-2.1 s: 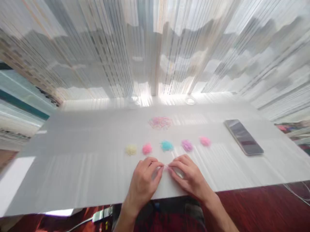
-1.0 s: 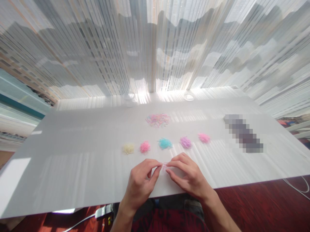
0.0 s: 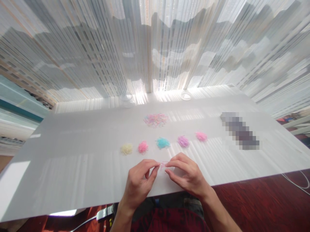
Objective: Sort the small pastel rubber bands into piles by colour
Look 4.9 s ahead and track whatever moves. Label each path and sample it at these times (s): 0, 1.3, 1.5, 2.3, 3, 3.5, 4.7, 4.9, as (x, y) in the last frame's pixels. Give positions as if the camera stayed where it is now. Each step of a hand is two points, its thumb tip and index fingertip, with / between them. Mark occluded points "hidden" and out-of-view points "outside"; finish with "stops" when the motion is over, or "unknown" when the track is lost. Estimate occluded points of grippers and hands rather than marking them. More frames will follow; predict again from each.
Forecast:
left hand: (156, 168)/(160, 166) (159, 168)/(162, 166) (159, 168)/(162, 166) (159, 166)/(160, 168) (159, 168)/(162, 169) (158, 169)/(161, 169) (156, 166)/(159, 162) (157, 165)/(159, 159)
right hand: (168, 169)/(165, 167) (215, 139)/(212, 138) (206, 146)/(202, 144) (168, 166)/(164, 163) (168, 169)/(165, 166) (169, 168)/(166, 167) (217, 136)/(215, 134) (202, 147)/(198, 146)

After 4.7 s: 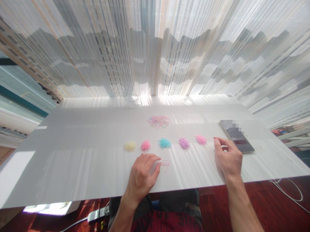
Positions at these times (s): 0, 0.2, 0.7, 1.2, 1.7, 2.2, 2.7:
pink rubber band: hidden hidden (163, 162) (164, 162) (165, 162) (143, 147) (143, 146)
left hand: (158, 163)/(161, 160) (159, 163)/(161, 158) (159, 162)/(160, 163) (161, 164)/(162, 164) (160, 164)/(162, 162) (140, 149)/(139, 148) (141, 147)/(140, 146)
right hand: (216, 140)/(214, 138) (202, 148)/(199, 147) (168, 163)/(166, 163) (169, 165)/(166, 164) (170, 163)/(168, 163) (171, 163)/(168, 164) (171, 163)/(169, 165)

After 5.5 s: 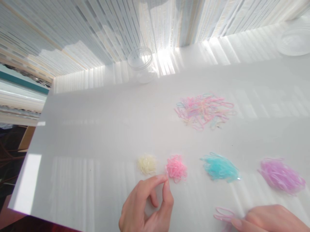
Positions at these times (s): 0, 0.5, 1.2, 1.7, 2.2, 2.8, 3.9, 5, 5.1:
pink rubber band: hidden hidden (227, 222) outside outside outside (165, 174) hidden hidden
left hand: (158, 177)/(163, 179) (158, 180)/(162, 178) (209, 218)/(217, 219) (212, 228)/outside outside outside (158, 180)/(158, 180) (206, 229)/(209, 230) outside

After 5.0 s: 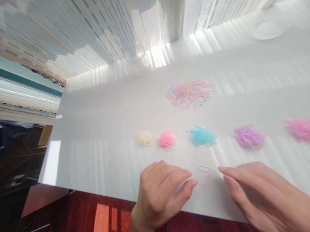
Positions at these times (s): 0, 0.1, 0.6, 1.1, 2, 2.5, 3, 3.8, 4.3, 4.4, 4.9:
light pink rubber band: (206, 179) (206, 179) (206, 179) (204, 186) outside outside hidden hidden hidden hidden hidden
left hand: (189, 177)/(189, 176) (205, 188)/(200, 182) (196, 182)/(202, 185) (196, 186)/(201, 190) unknown

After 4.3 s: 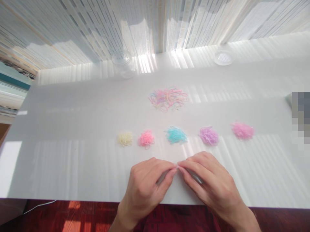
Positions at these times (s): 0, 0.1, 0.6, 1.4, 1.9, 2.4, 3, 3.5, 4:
light pink rubber band: (177, 167) (176, 166) (178, 167) (140, 144) (141, 142) (179, 168) (184, 171) (253, 135) hidden
left hand: (172, 170)/(175, 170) (172, 170)/(175, 170) (172, 168)/(175, 169) (135, 148)/(135, 145) (138, 148)/(138, 144) (168, 169)/(175, 167) (173, 172)/(179, 170) unknown
right hand: (185, 168)/(180, 168) (185, 170)/(180, 168) (186, 171)/(183, 168) (189, 169)/(182, 167) (189, 170)/(182, 167) (188, 173)/(185, 166) (196, 172)/(194, 172) (262, 137)/(260, 134) (277, 135)/(271, 132)

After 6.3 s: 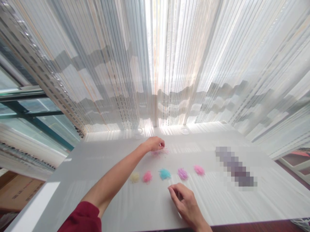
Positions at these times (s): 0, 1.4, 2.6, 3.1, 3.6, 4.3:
small bunch of mixed pastel rubber bands: (161, 148) (162, 144) (168, 199) stops
left hand: (163, 150)/(164, 146) (164, 146)/(165, 143) (164, 200)/(167, 196) (165, 199)/(168, 200) (160, 197)/(162, 196) (164, 197)/(166, 197)
right hand: (170, 189)/(169, 195) (170, 189)/(169, 194) (173, 201)/(170, 197) (172, 199)/(169, 199) (172, 200)/(170, 198) (169, 198)/(167, 197)

